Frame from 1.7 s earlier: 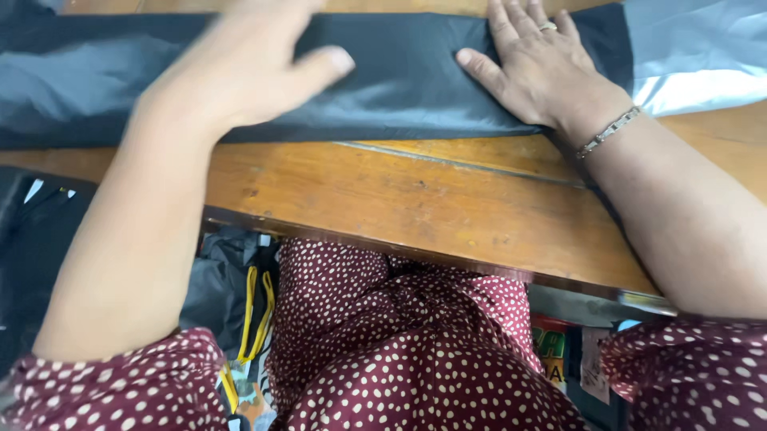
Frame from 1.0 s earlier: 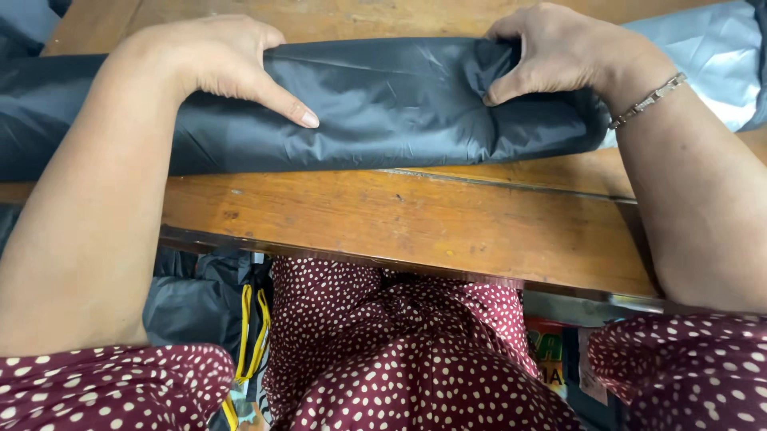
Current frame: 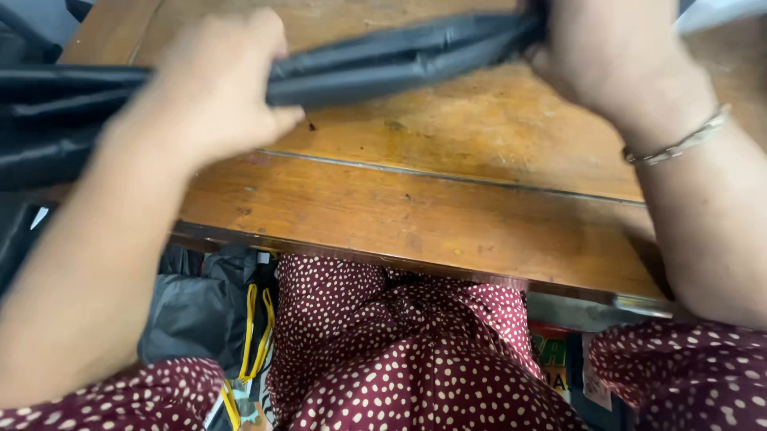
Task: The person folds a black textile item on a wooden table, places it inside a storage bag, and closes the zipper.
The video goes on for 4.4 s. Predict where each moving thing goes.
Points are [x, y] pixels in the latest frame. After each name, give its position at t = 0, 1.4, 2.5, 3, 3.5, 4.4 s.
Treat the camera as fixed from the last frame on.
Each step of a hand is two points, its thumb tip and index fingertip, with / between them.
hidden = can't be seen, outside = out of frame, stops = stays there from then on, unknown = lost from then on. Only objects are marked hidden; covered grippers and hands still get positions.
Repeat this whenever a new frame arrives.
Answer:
black and silver fabric cover: [360, 66] [306, 146] [315, 125] [324, 124] [338, 133] [302, 129]
left hand: [294, 119]/[272, 70] [145, 148]/[122, 119] unknown
right hand: [529, 58]/[540, 39] [475, 181]/[499, 162] [487, 185]/[518, 169] [478, 184]/[511, 168] [469, 189]/[495, 172] [457, 185]/[464, 135]

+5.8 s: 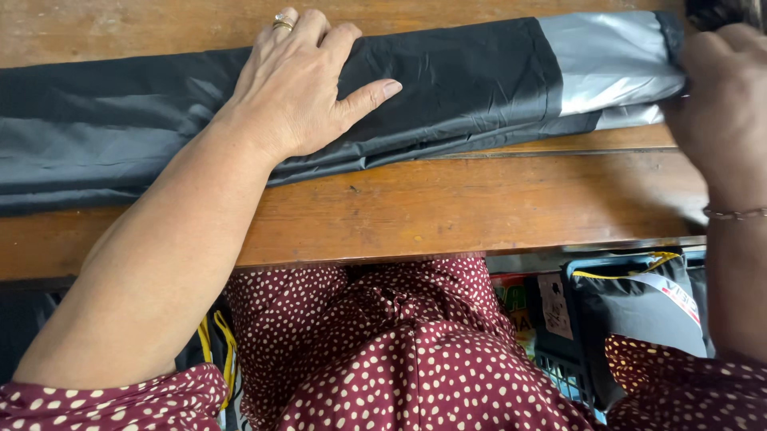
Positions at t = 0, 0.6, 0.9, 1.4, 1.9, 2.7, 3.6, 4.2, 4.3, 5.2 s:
black and silver fabric cover: [228, 117] [230, 122] [230, 119] [226, 120] [226, 116] [229, 117] [235, 98] [228, 117] [229, 120] [219, 117]
left hand: [391, 88]/[353, 41] [387, 91]/[351, 56] [385, 89]/[348, 55] [385, 87]/[349, 49] [384, 84]/[347, 50] [395, 108]/[355, 46] [409, 130]/[373, 13] [404, 138]/[364, 48] [402, 141]/[364, 50] [403, 123]/[358, 19]
right hand: [667, 79]/[692, 83] [662, 104]/[667, 73] [704, 51]/[714, 74] [688, 47]/[679, 72] [735, 31]/[729, 41] [623, 111]/[642, 130] [409, 154]/[436, 67] [543, 118]/[578, 80] [550, 103]/[600, 53] [512, 102]/[537, 43]

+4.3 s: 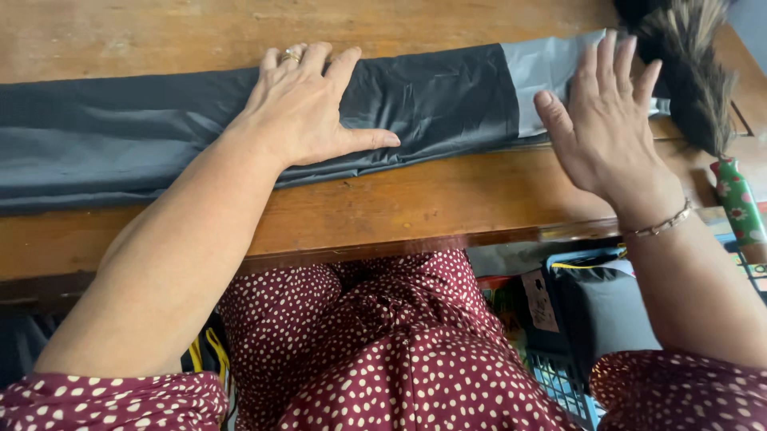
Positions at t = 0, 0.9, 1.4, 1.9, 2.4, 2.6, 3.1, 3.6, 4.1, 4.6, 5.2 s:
black and silver fabric cover: [222, 126] [212, 123] [212, 133] [204, 141] [209, 131] [231, 122] [220, 136] [281, 145] [252, 148] [154, 170] [141, 170]
left hand: [395, 140]/[354, 50] [394, 122]/[346, 20] [421, 176]/[385, 78] [406, 161]/[374, 75] [402, 149]/[368, 70] [417, 144]/[384, 64] [418, 164]/[398, 92] [477, 213]/[446, 168] [469, 233]/[457, 182] [465, 258]/[470, 214] outside
right hand: [542, 96]/[592, 43] [504, 96]/[528, 36] [504, 93]/[528, 24] [588, 165]/[528, 144] [588, 136]/[539, 127] [565, 113]/[530, 112] [520, 132]/[534, 152] [565, 136]/[645, 62] [443, 144]/[592, 86] [388, 197]/[289, 128] [358, 190]/[287, 139]

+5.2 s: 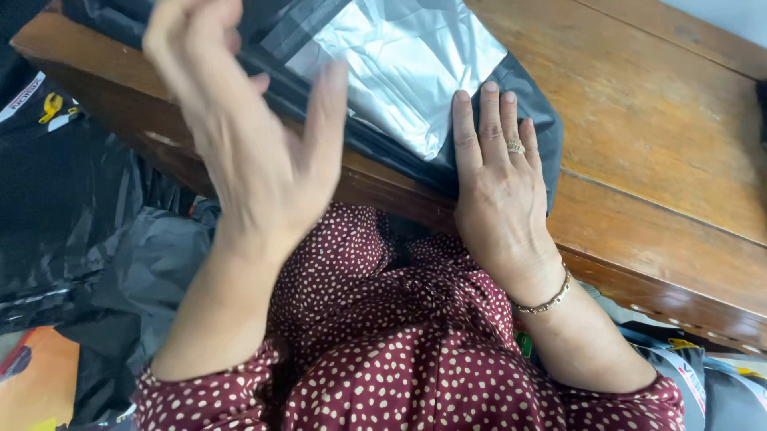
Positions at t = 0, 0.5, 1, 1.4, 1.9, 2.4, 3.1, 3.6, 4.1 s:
black and silver fabric cover: [342, 72] [346, 81] [388, 88] [325, 76] [314, 85] [316, 86] [349, 87] [378, 109] [388, 115]
left hand: [343, 67]/[264, 10] outside/[320, 5] [424, 36]/outside [470, 77]/[456, 33] [442, 67]/[434, 59] [438, 69]/[428, 71] [491, 75]/[476, 57] [521, 120]/[511, 75] [518, 126]/[508, 59]
right hand: [486, 165]/[464, 100] [474, 160]/[448, 99] [456, 169]/[418, 112] [445, 173]/[414, 126] [467, 192]/[483, 125] [542, 142]/[545, 101] [537, 190]/[535, 141] [602, 197]/[589, 156] [554, 205]/[590, 136]

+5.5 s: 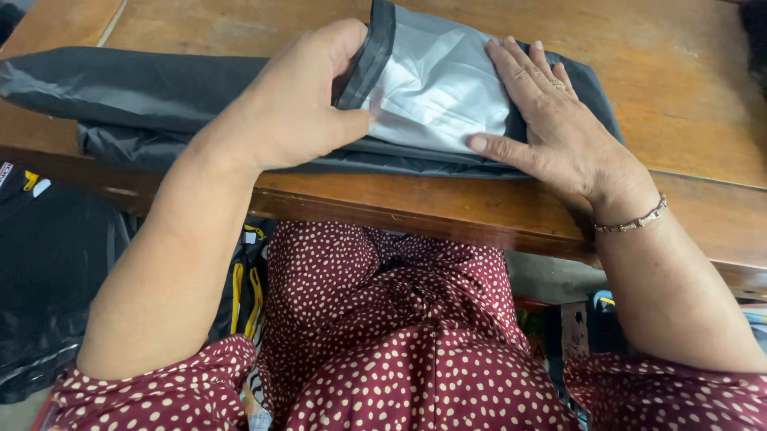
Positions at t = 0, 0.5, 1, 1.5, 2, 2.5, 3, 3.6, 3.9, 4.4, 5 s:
black and silver fabric cover: [342, 108] [371, 108] [373, 109] [361, 105] [352, 103] [330, 101] [317, 104] [298, 121] [301, 117] [307, 108] [444, 105]
left hand: [373, 112]/[381, 87] [366, 103]/[406, 62] [365, 82]/[356, 95] [319, 94]/[344, 130] [310, 119]/[333, 137] [319, 152]/[337, 155] [318, 169]/[333, 151] [88, 181]/[96, 166] [119, 139]/[74, 140] [131, 70]/[14, 35] [441, 101]/outside
right hand: [472, 143]/[491, 46] [465, 169]/[491, 44] [468, 148]/[485, 52] [457, 173]/[471, 59] [465, 135]/[454, 75] [439, 176]/[452, 72] [335, 178]/[324, 95] [332, 187]/[263, 145] [295, 198]/[285, 160] [291, 188]/[289, 171] [321, 190]/[317, 177]

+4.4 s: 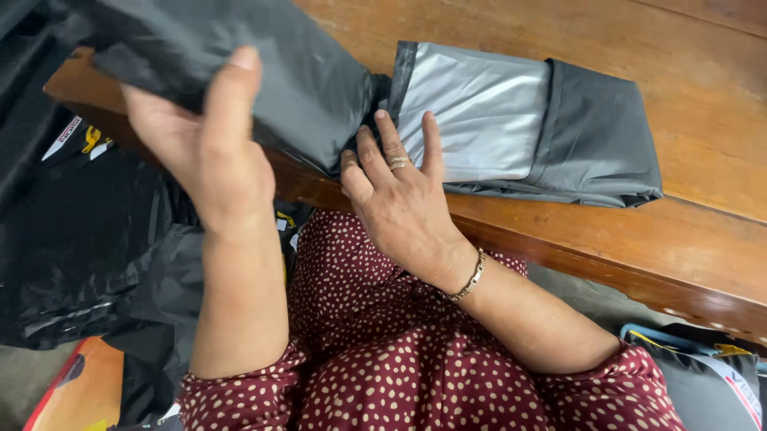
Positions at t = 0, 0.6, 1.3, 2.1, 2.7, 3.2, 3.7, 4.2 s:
black and silver fabric cover: [383, 105] [502, 117] [504, 121] [522, 142] [528, 161] [545, 205] [554, 207] [578, 268]
left hand: [251, 54]/[170, 14] [501, 113]/[566, 22] [528, 203]/[558, 68] [652, 99]/[578, 88] [616, 90]/[554, 101] [552, 146]/[567, 133] [551, 148]/[562, 144] [518, 248]/[561, 189]
right hand: [350, 178]/[350, 162] [373, 184]/[371, 171] [376, 235]/[394, 242] [413, 208]/[396, 189] [466, 273]/[455, 242] [566, 324]/[640, 277] [571, 268]/[592, 227] [624, 316]/[628, 309]

